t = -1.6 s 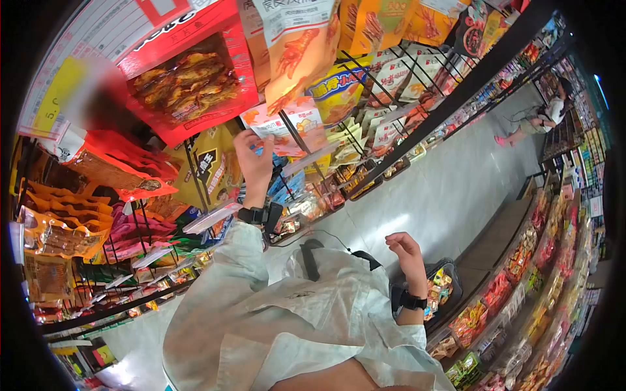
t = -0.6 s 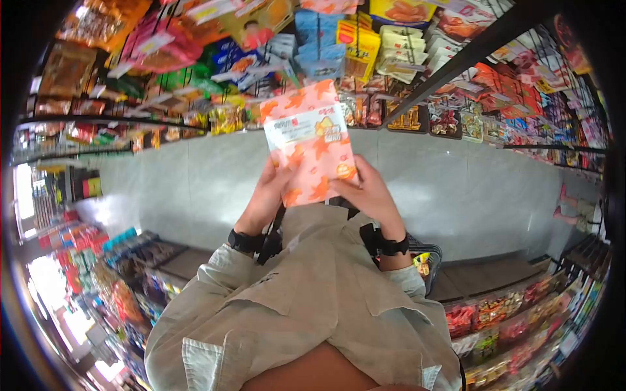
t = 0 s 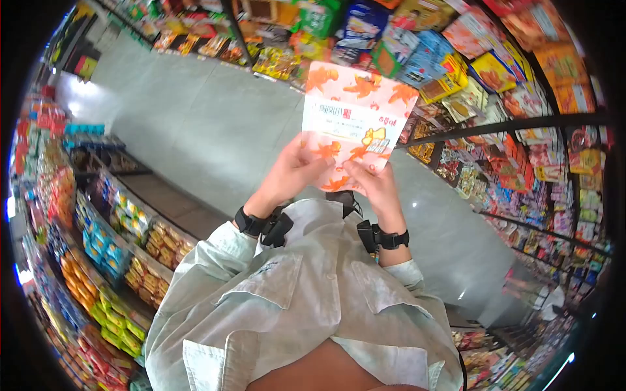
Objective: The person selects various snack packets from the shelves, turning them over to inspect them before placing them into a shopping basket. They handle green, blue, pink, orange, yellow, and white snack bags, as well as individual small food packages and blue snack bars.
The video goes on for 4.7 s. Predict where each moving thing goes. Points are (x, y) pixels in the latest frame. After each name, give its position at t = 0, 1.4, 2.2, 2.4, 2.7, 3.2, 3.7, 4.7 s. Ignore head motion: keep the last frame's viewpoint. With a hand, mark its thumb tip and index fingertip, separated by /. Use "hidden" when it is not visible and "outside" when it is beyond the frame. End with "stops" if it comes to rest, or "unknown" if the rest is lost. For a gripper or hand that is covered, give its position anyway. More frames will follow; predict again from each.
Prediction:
pink and orange patterned snack bag: (354, 125) (394, 181) (461, 148) (463, 126) (470, 81) (472, 65) (468, 58) (474, 36)
left hand: (330, 160)/(328, 138) (363, 206)/(358, 188) (449, 167)/(453, 138) (447, 134)/(449, 106) (450, 82)/(450, 58) (452, 66)/(451, 43) (453, 63)/(454, 42) (427, 13)/(421, 10)
right hand: (348, 164)/(345, 155) (396, 194)/(396, 188) (461, 167)/(457, 157) (463, 144)/(463, 136) (473, 98)/(475, 93) (477, 77)/(478, 72) (477, 70)/(475, 65) (476, 80)/(474, 78)

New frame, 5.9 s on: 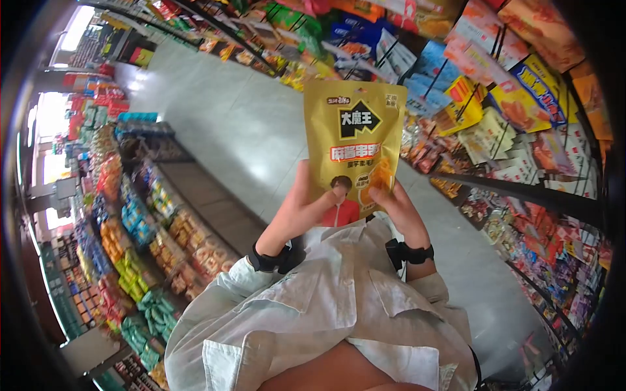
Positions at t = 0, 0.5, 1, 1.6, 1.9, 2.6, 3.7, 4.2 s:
golden yellow snack bag: (353, 152) (365, 174) (300, 220) (198, 260) (194, 222) (265, 131) (370, 44) (384, 40)
left hand: (339, 188)/(331, 167) (338, 265)/(347, 233) (242, 282)/(243, 264) (197, 267)/(211, 254) (192, 228)/(196, 221) (240, 150)/(248, 143) (329, 35)/(339, 41) (347, 32)/(354, 39)
right hand: (372, 187)/(370, 170) (370, 201)/(350, 196) (303, 251)/(294, 247) (209, 303)/(202, 287) (204, 234)/(205, 227) (296, 139)/(294, 134) (395, 75)/(399, 69) (416, 67)/(412, 62)

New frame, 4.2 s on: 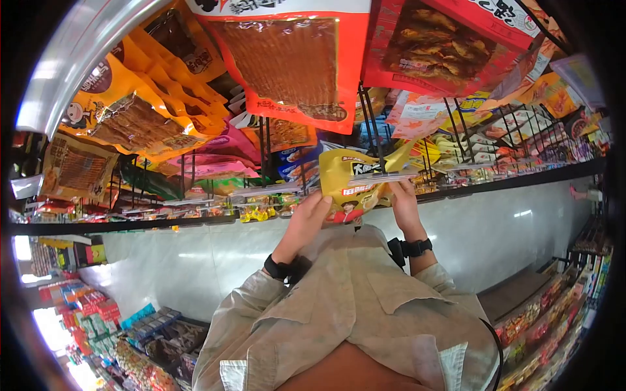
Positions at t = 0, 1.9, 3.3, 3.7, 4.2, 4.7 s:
golden yellow snack bag: (360, 182) (360, 129) (360, 129) hidden hidden hidden
white and red checkered snack bag: hidden hidden (546, 136) (546, 136) (545, 142) (558, 161)
left hand: (328, 199)/(333, 196) (296, 294)/(300, 295) (445, 229)/(442, 232) (525, 197)/(523, 193) (540, 162)/(536, 145) (555, 174)/(551, 173)
right hand: (391, 180)/(383, 175) (411, 318)/(408, 320) (474, 294)/(471, 295) (525, 227)/(523, 229) (546, 155)/(546, 145) (558, 173)/(555, 162)

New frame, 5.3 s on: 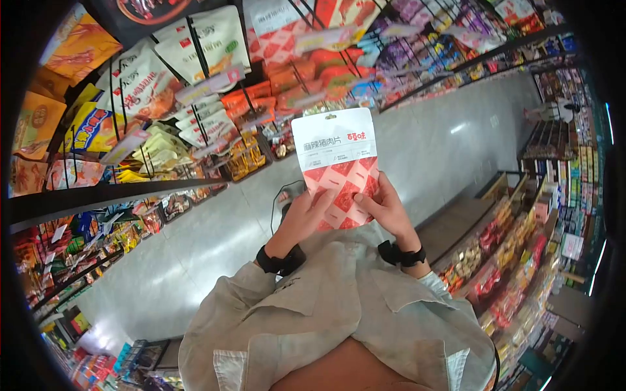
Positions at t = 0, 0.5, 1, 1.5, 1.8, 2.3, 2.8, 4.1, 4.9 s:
white and red checkered snack bag: (338, 169) (382, 196) (495, 252) (470, 218) (405, 186) (358, 108) (321, 85) (322, 76) (319, 78)
left hand: (330, 191)/(332, 186) (363, 209)/(358, 204) (463, 265)/(461, 259) (452, 215)/(447, 207) (405, 186)/(407, 182) (335, 132)/(336, 128) (302, 109)/(303, 107) (298, 99)/(298, 96) (308, 99)/(309, 98)
right hand: (356, 194)/(359, 172) (386, 231)/(389, 208) (481, 248)/(474, 245) (475, 248)/(468, 236) (464, 216)/(457, 201) (385, 129)/(381, 109) (353, 84)/(347, 78) (355, 81)/(349, 73) (358, 75)/(347, 65)

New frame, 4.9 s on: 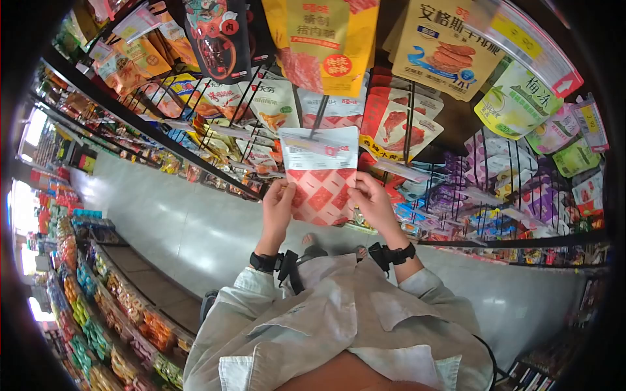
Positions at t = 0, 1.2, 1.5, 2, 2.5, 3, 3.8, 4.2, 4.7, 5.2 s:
white and red checkered snack bag: (321, 176) (332, 120) (332, 120) (332, 120) hidden hidden hidden hidden hidden hidden
left hand: (293, 185)/(297, 185) (302, 151)/(304, 143) (306, 187)/(309, 184) (393, 309)/(396, 305) (400, 386)/(400, 385) outside outside outside outside outside
right hand: (350, 192)/(347, 179) (362, 323)/(362, 321) (311, 344)/(308, 345) (316, 355)/(313, 353) (292, 362)/(292, 358) (301, 320)/(299, 315) (254, 327)/(257, 324) (244, 302)/(247, 301) (241, 310)/(243, 308) (222, 307)/(226, 304)

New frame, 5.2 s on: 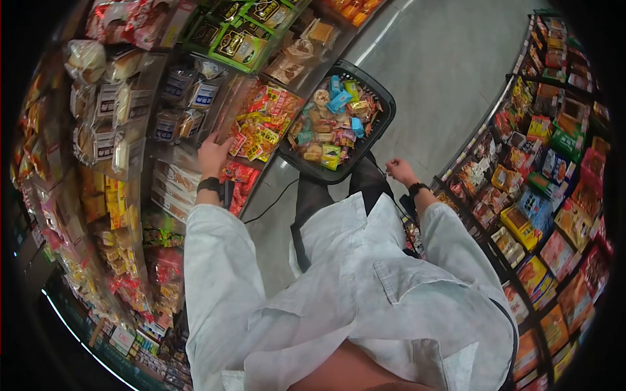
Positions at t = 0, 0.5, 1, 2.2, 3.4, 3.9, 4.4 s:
bunch of blue snack bars: (339, 99) (339, 99) hidden (340, 98) (333, 138) (331, 132) (344, 167)
right hand: (386, 164)/(386, 166) (352, 109)/(352, 89) (336, 111)/(332, 93) (345, 100)/(340, 95) (344, 142)/(332, 144) (339, 135)/(331, 133) (346, 187)/(352, 177)

